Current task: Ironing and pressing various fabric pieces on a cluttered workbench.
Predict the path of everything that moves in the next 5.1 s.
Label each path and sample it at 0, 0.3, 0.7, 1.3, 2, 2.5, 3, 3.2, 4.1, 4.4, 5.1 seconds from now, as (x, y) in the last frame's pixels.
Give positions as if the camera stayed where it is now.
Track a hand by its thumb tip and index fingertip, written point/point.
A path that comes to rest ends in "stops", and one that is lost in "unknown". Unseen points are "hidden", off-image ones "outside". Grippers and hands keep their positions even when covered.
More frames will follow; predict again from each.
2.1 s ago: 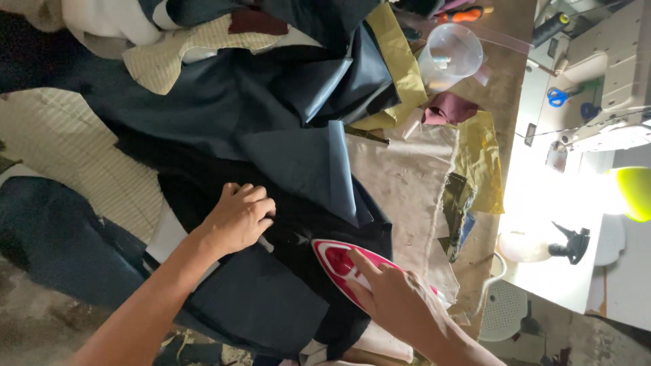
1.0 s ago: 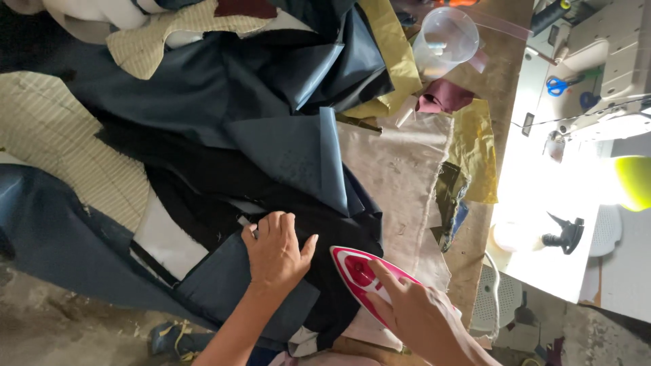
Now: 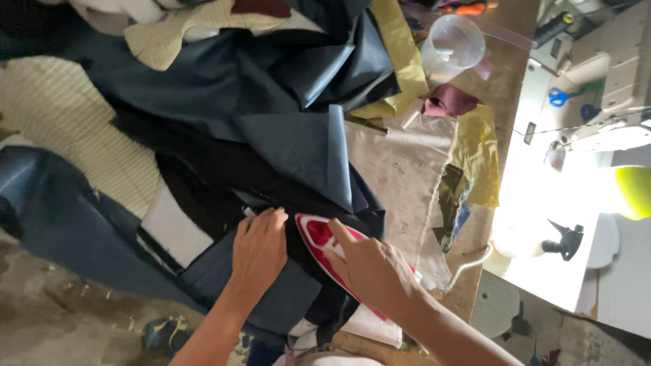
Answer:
pink and white iron: (348, 256) (363, 274) (373, 276) (347, 255) (371, 267) (380, 282) (391, 291) (367, 262) (397, 296) (443, 319) (487, 107)
dark blue jacket with black and striped lining: (219, 178) (222, 175) (221, 176) (223, 176) (225, 172) (222, 175) (225, 171) (232, 171) (233, 176) stops
left hand: (282, 225)/(286, 217) (302, 219)/(289, 211) (301, 220)/(290, 212) (284, 219)/(285, 213) (277, 216)/(287, 207) (318, 218)/(283, 196) (313, 216)/(285, 198) (288, 216)/(289, 202) (323, 264)/(314, 218) (336, 273)/(324, 222) (290, 298)/(280, 259)
right hand: (326, 252)/(332, 224) (344, 267)/(352, 237) (357, 278)/(364, 245) (324, 248)/(331, 216) (353, 267)/(359, 239) (362, 282)/(372, 249) (375, 295)/(383, 259) (346, 264)/(352, 234) (381, 294)/(390, 259) (435, 306)/(416, 296) (492, 122)/(523, 112)

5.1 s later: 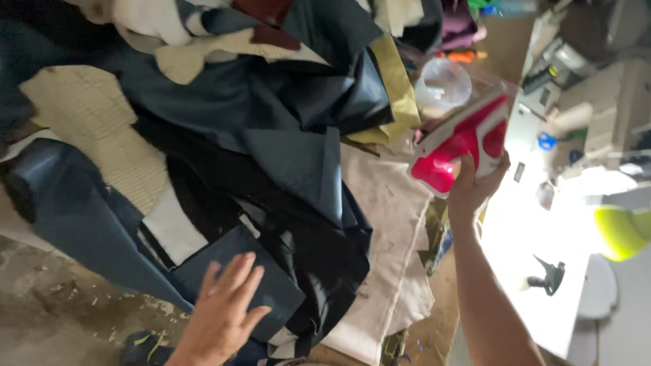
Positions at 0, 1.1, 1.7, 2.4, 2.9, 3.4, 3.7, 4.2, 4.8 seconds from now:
pink and white iron: (463, 140) (455, 158) stops
spray bottle with black trigger: (524, 280) (524, 280) (524, 280) (524, 280) (524, 280) (524, 280) (524, 280) (524, 280) (515, 261)
dark blue jacket with black and striped lining: (229, 188) (244, 198) (262, 215) (260, 215) (254, 216) (250, 215) (257, 216) (263, 224) (263, 224)
left hand: (270, 307)/(263, 268) (212, 258)/(208, 262) (241, 264)/(215, 224) (203, 223)/(179, 204) (213, 215)/(190, 205) (284, 275)/(283, 239) (285, 269)/(278, 228) (254, 247)/(240, 214) (238, 228)/(220, 199)
right hand: (468, 154)/(496, 148) (374, 191)/(384, 186) (354, 191)/(361, 178) (270, 174)/(280, 172) (311, 272)/(320, 240) (339, 297)/(352, 267) (508, 302)/(536, 315) (550, 308)/(552, 277) (522, 243)/(523, 248)

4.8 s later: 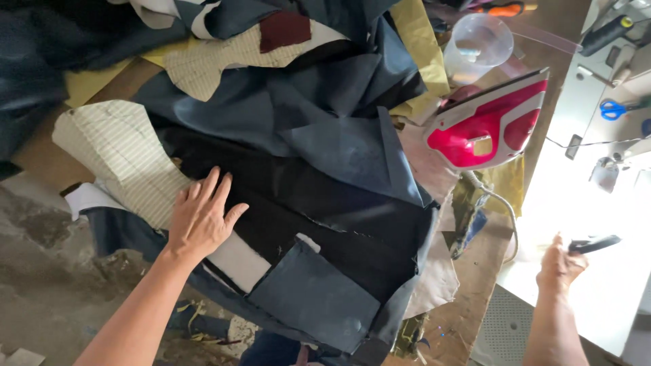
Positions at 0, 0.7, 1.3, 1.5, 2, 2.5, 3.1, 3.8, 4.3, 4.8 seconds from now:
spray bottle with black trigger: (554, 252) (391, 335) (314, 290) (290, 275) (246, 246) (230, 230) (245, 240) (576, 308) (560, 271) (541, 256)
left hand: (244, 208)/(227, 179) (222, 176)/(202, 168) (219, 170)/(205, 165) (216, 167)/(190, 158) (202, 163)/(194, 164) (203, 164)/(194, 150) (205, 161)/(197, 145) (210, 177)/(176, 165) (210, 171)/(191, 150) (212, 169)/(193, 148)
right hand: (565, 232)/(566, 238) (355, 285)/(371, 272) (285, 247)/(301, 252) (259, 234)/(277, 237) (216, 212)/(233, 208) (202, 199)/(222, 194) (216, 209)/(234, 204) (623, 268)/(645, 254) (590, 244)/(627, 277) (532, 220)/(576, 208)

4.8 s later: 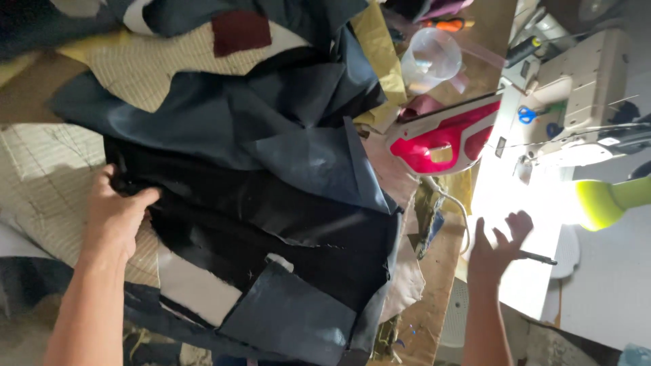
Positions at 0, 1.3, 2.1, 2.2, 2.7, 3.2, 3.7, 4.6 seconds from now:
pink and white iron: (446, 138) (355, 275) (351, 269) (359, 274) (363, 276) (337, 262) (312, 255) (311, 259)
left hand: (160, 189)/(132, 164) (160, 190)/(106, 163) (283, 255)/(292, 205) (281, 253)/(291, 217) (273, 263)/(287, 245) (256, 268)/(265, 243) (235, 247)/(233, 221) (228, 239)/(229, 218)
right hand: (481, 223)/(515, 210) (347, 276)/(349, 247) (341, 274)/(342, 243) (349, 279)/(348, 246) (353, 284)/(351, 251) (322, 271)/(322, 238) (294, 259)/(300, 232) (320, 253)/(325, 241)

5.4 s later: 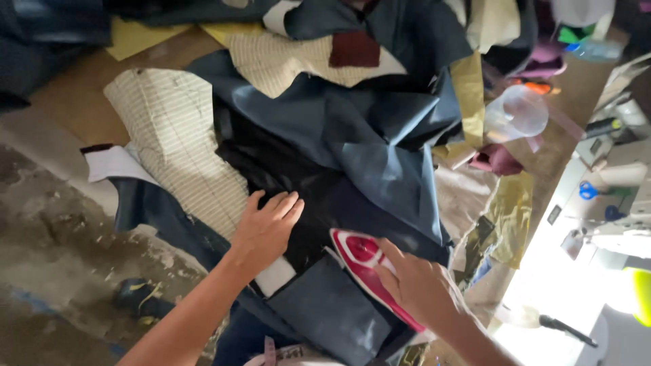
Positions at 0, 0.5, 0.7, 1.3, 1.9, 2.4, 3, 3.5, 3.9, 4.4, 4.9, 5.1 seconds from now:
pink and white iron: (384, 274) (354, 245) (345, 235) (336, 221) (337, 225) (337, 224) (312, 201) (309, 202) (303, 196) (302, 191) (307, 196) (297, 188)
dark blue jacket with black and striped lining: (307, 203) (307, 203) (307, 203) (296, 201) (302, 198) (299, 196) (297, 197) (297, 198) (296, 199) (298, 196) (297, 191) (294, 192)
left hand: (285, 222)/(300, 204) (279, 206)/(279, 186) (275, 201)/(275, 182) (250, 165)/(231, 150) (263, 145)/(250, 142) (254, 153)/(239, 163) (244, 146)/(239, 152) (235, 140)/(231, 138) (244, 134)/(228, 119) (249, 147)/(224, 116) (243, 144)/(223, 110) (239, 143)/(220, 111)
right hand: (375, 267)/(376, 246) (341, 233)/(348, 215) (333, 223)/(339, 212) (319, 213)/(327, 199) (319, 209)/(329, 199) (320, 214)/(328, 199) (292, 191)/(297, 174) (289, 189)/(294, 172) (282, 182)/(287, 167) (281, 174)/(288, 159) (286, 178)/(293, 163) (277, 170)/(284, 156)

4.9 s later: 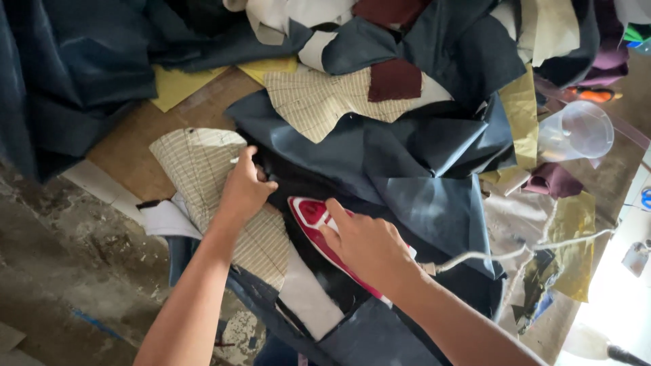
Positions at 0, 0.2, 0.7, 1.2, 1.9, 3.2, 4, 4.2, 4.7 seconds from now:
pink and white iron: (346, 244) (334, 234) (330, 228) (321, 216) (325, 221) (340, 246) (324, 224) (319, 219) (349, 248)
left hand: (275, 185)/(253, 150) (272, 184)/(251, 151) (266, 188)/(257, 160) (275, 216)/(274, 199) (274, 216)/(274, 200) (263, 212)/(261, 201) (255, 221)/(262, 198) (259, 223)/(263, 197) (293, 222)/(276, 182)
right hand: (324, 227)/(329, 207) (314, 219)/(319, 199) (307, 212)/(314, 193) (300, 199)/(309, 183) (308, 207)/(317, 188) (325, 230)/(330, 210) (302, 209)/(313, 192) (298, 203)/(310, 190) (333, 234)/(339, 215)

